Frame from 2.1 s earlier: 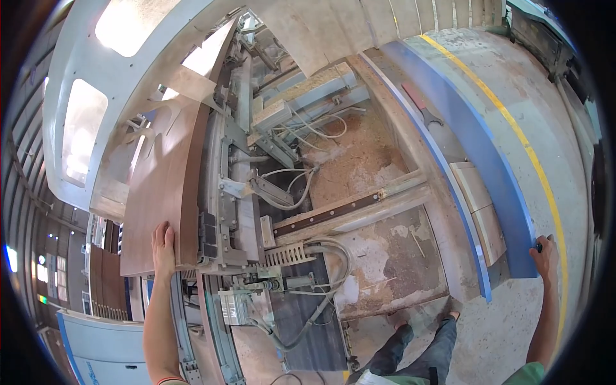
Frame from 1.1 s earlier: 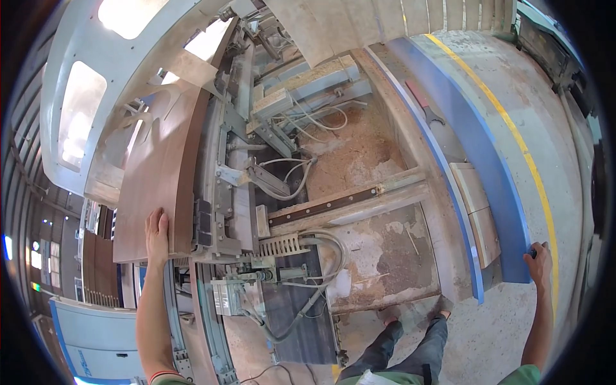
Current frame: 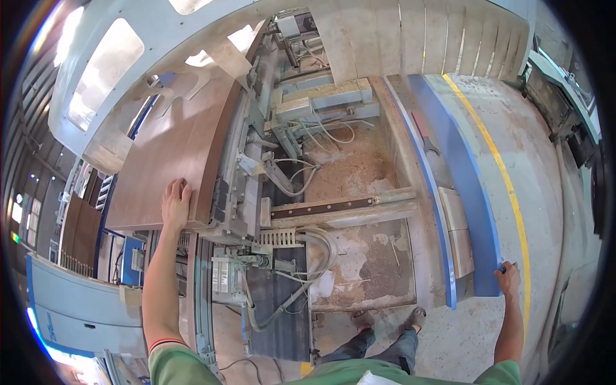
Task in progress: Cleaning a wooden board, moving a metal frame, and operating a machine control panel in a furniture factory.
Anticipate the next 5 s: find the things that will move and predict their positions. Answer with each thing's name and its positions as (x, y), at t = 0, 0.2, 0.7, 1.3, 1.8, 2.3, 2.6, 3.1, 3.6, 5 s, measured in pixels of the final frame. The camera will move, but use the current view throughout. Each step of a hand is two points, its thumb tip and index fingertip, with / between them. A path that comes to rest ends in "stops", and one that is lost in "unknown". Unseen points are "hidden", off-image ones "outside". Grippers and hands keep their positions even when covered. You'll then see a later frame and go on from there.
teal and black tape measure: (502, 269) (503, 270) (503, 269) (503, 269) (502, 269) (498, 268) (501, 277) (530, 342) (559, 236) hidden
left hand: (187, 187)/(181, 179) (188, 187)/(182, 179) (189, 187)/(182, 179) (190, 188)/(182, 180) (190, 189)/(182, 179) (249, 226)/(239, 215) (479, 321)/(475, 312) (526, 280)/(522, 278) (547, 166)/(542, 164) outside
right hand: (498, 274)/(504, 270) (498, 274)/(504, 270) (499, 273)/(505, 269) (498, 274)/(504, 269) (498, 275)/(504, 269) (495, 272)/(500, 267) (500, 285)/(500, 277) (528, 335)/(527, 336) (559, 228)/(557, 231) (508, 82)/(510, 85)

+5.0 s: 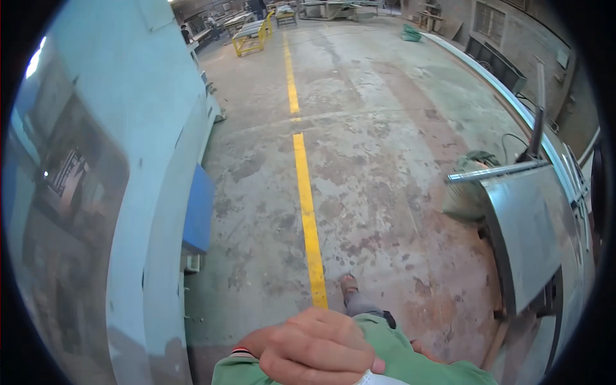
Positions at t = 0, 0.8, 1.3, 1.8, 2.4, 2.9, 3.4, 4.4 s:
teal and black tape measure: hidden hidden (324, 84) (305, 60) (290, 44) (287, 39) (284, 35) (281, 32)
left hand: outside/(367, 384) (291, 33)/(292, 30) (271, 113)/(270, 118) (265, 76)/(265, 80) (265, 66)/(265, 68) (251, 49)/(251, 51) (258, 44)/(257, 46) (257, 33)/(257, 34)
right hand: (393, 334)/(397, 335) (369, 188)/(370, 189) (323, 82)/(327, 83) (321, 77)/(321, 76) (287, 43)/(289, 44) (292, 49)/(295, 50) (281, 34)/(284, 36) (282, 30)/(284, 32)

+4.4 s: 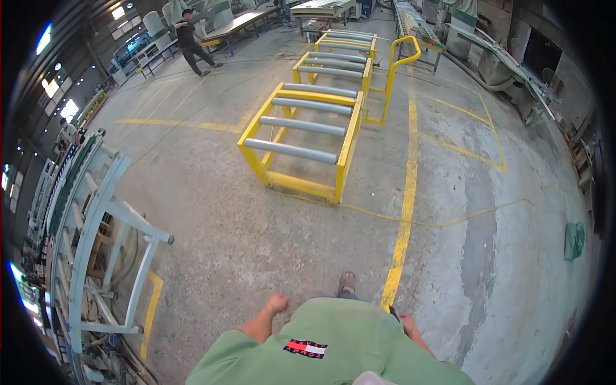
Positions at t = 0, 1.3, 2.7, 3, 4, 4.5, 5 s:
teal and black tape measure: (395, 314) (398, 117) (401, 138) (398, 136) stops
left hand: (290, 296)/(290, 301) (350, 207)/(353, 211) (346, 184)/(348, 186) stops
right hand: (399, 320)/(404, 319) (390, 115)/(393, 117) (394, 140)/(397, 142) (391, 136)/(394, 138) stops

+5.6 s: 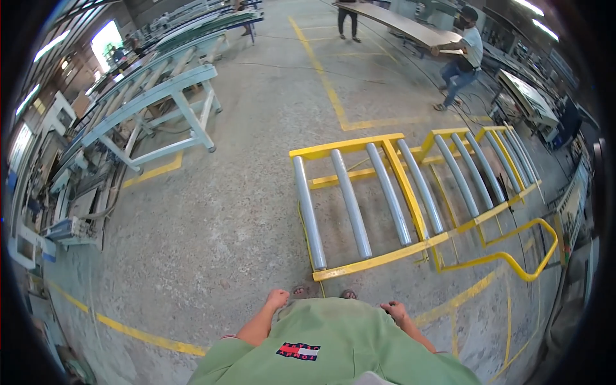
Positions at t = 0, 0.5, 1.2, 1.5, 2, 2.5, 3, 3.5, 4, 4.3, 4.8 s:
teal and black tape measure: (390, 308) (390, 303) (359, 281) (342, 286) (330, 291) (281, 304) (216, 304) (193, 275) (176, 257) (156, 258) (126, 276)
left hand: (287, 294)/(288, 297) (287, 300)/(287, 302) (326, 276)/(326, 272) (342, 281)/(336, 269) (335, 291)/(331, 278) (285, 302)/(285, 291) (212, 300)/(215, 294) (186, 265)/(194, 265) (170, 246)/(178, 247) (152, 249)/(159, 249) (121, 270)/(126, 269)
right hand: (381, 306)/(388, 305) (380, 299)/(387, 297) (353, 275)/(351, 269) (343, 277)/(338, 271) (334, 279)/(325, 278) (287, 287)/(285, 285) (255, 253)/(258, 254) (216, 225)/(221, 229) (201, 212)/(206, 215) (180, 217)/(186, 220) (130, 245)/(136, 246)

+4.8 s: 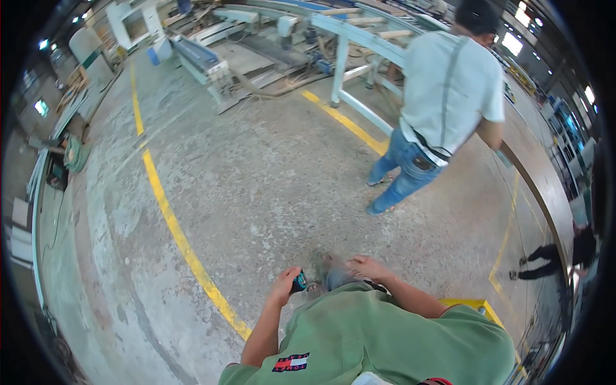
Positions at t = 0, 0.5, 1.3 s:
teal and black tape measure: (298, 282) (266, 202) (244, 97)
left hand: (298, 268)/(303, 270) (258, 192)/(268, 196) (240, 99)/(240, 103)
right hand: (349, 265)/(347, 263) (263, 203)/(261, 198) (239, 92)/(242, 97)

